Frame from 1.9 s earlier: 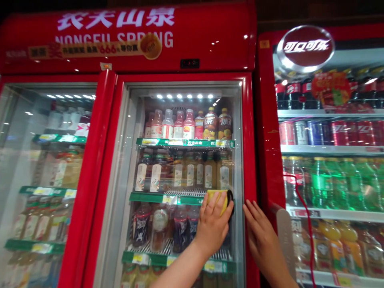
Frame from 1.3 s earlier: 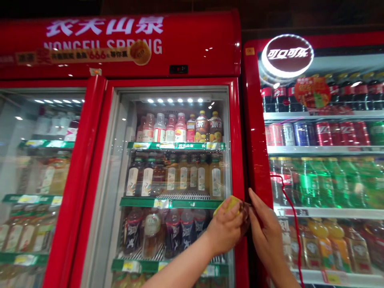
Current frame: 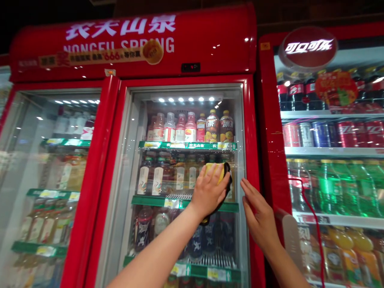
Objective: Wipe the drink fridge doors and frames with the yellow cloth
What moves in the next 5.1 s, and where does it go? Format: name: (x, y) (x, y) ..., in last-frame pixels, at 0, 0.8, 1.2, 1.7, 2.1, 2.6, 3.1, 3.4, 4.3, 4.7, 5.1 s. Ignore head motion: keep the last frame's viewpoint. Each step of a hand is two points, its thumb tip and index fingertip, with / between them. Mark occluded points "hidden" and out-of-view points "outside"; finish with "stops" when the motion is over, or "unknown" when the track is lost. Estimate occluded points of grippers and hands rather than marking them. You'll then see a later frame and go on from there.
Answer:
yellow and black cloth: (215, 180) (187, 199) (168, 200) (146, 213) (130, 208) (117, 205) (117, 196) (118, 185) (132, 186) (143, 172) (148, 174)
left hand: (225, 189)/(230, 175) (193, 208)/(202, 200) (172, 206)/(181, 194) (153, 213)/(160, 199) (136, 202)/(139, 186) (125, 201)/(128, 185) (124, 192)/(127, 176) (126, 179)/(126, 163) (140, 192)/(146, 178) (152, 168)/(154, 155) (155, 170)/(158, 157)
right hand: (245, 199)/(238, 182) (213, 202)/(202, 186) (204, 206)/(189, 191) (190, 213)/(174, 199) (180, 212)/(164, 201) (167, 214)/(156, 204) (156, 214)/(146, 204) (156, 211)/(143, 200) (165, 207)/(153, 199) (169, 203)/(155, 196) (199, 194)/(188, 186)

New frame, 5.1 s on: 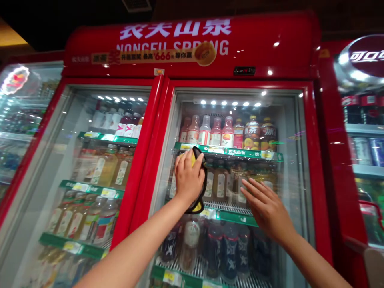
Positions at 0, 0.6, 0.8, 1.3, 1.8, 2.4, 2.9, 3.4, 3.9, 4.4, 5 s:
yellow and black cloth: (194, 174) (200, 174) (227, 179) (246, 173) (261, 170) (279, 179) (299, 177) (300, 178) (287, 175) (258, 163) (228, 173)
left hand: (200, 171)/(205, 157) (206, 169)/(210, 155) (234, 185)/(246, 171) (255, 176)/(260, 163) (270, 174)/(276, 160) (293, 188)/(302, 176) (319, 184)/(323, 175) (321, 182)/(322, 172) (304, 178)/(305, 165) (269, 164)/(271, 150) (237, 173)/(242, 160)
right hand: (252, 203)/(238, 192) (280, 215)/(261, 205) (279, 219)/(261, 209) (304, 219)/(286, 209) (324, 218)/(302, 211) (340, 222)/(314, 211) (349, 174)/(329, 159) (341, 176)/(328, 159) (322, 184)/(316, 163) (295, 174)/(283, 160) (268, 177)/(258, 163)

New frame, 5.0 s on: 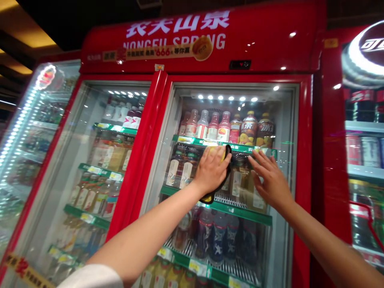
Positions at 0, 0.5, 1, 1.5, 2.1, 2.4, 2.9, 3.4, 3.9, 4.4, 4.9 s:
yellow and black cloth: (216, 166) (183, 165) (169, 166) (166, 162) (166, 173) (152, 174) (151, 147) (157, 142) (168, 146) (177, 147) (190, 156)
left hand: (224, 166)/(230, 154) (192, 163)/(196, 150) (176, 162)/(180, 150) (171, 157)/(172, 144) (171, 171)/(177, 158) (157, 172)/(166, 162) (157, 143)/(160, 131) (162, 136)/(168, 127) (171, 138)/(172, 127) (183, 143)/(188, 133) (196, 163)/(206, 153)
right hand: (253, 172)/(245, 157) (233, 178)/(224, 167) (217, 178)/(207, 165) (196, 176)/(186, 163) (185, 170)/(180, 155) (185, 170)/(180, 157) (185, 171)/(178, 156) (185, 171)/(178, 156) (191, 169)/(179, 153) (196, 167)/(183, 152) (241, 168)/(228, 154)

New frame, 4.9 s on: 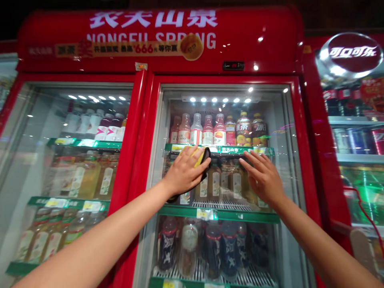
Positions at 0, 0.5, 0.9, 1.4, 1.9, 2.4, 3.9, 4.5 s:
yellow and black cloth: (193, 166) (224, 165) (223, 140) (241, 142) (268, 141) (286, 148) (256, 138) (213, 133)
left hand: (200, 173)/(210, 161) (232, 176)/(242, 162) (230, 141)/(230, 127) (250, 140)/(249, 127) (276, 138)/(277, 126) (300, 151)/(306, 138) (265, 138)/(269, 125) (221, 130)/(222, 117)
right hand: (250, 171)/(237, 160) (261, 176)/(256, 159) (281, 172)/(268, 160) (290, 173)/(277, 162) (300, 170)/(289, 158) (328, 153)/(314, 142) (285, 146)/(278, 130) (260, 156)/(248, 142)

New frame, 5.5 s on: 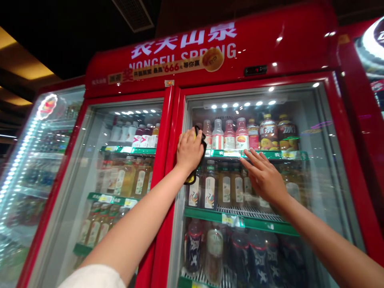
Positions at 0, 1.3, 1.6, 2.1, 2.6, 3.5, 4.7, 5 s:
yellow and black cloth: (194, 150) (198, 135) (197, 137) (202, 125) (223, 125) (255, 135) (266, 120) (274, 141)
left hand: (201, 147)/(202, 134) (174, 157)/(176, 142) (175, 155)/(177, 142) (180, 156)/(184, 137) (191, 158)/(197, 144) (223, 161)/(228, 145) (222, 152)/(222, 135) (222, 152)/(225, 136)
right hand: (251, 172)/(237, 161) (186, 140)/(180, 131) (182, 142)/(181, 134) (192, 129)/(191, 120) (214, 128)/(208, 120) (243, 140)/(238, 130) (255, 122)/(249, 114) (262, 142)/(256, 132)

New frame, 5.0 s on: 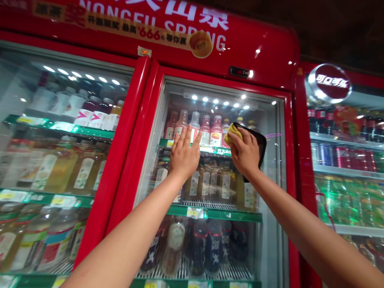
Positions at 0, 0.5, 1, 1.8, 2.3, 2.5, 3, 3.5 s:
yellow and black cloth: (244, 143) (261, 146) (269, 147) (282, 136) (284, 122) (285, 130) (289, 161) (290, 183)
left hand: (196, 148)/(202, 132) (197, 148)/(202, 130) (201, 147)/(206, 128) (260, 166)/(263, 148) unknown
right hand: (234, 143)/(230, 133) (250, 145)/(247, 134) (258, 146)/(256, 135) (272, 138)/(271, 126) (276, 123)/(278, 112) (278, 130)/(280, 118) (281, 167)/(280, 153) (280, 192)/(279, 176)

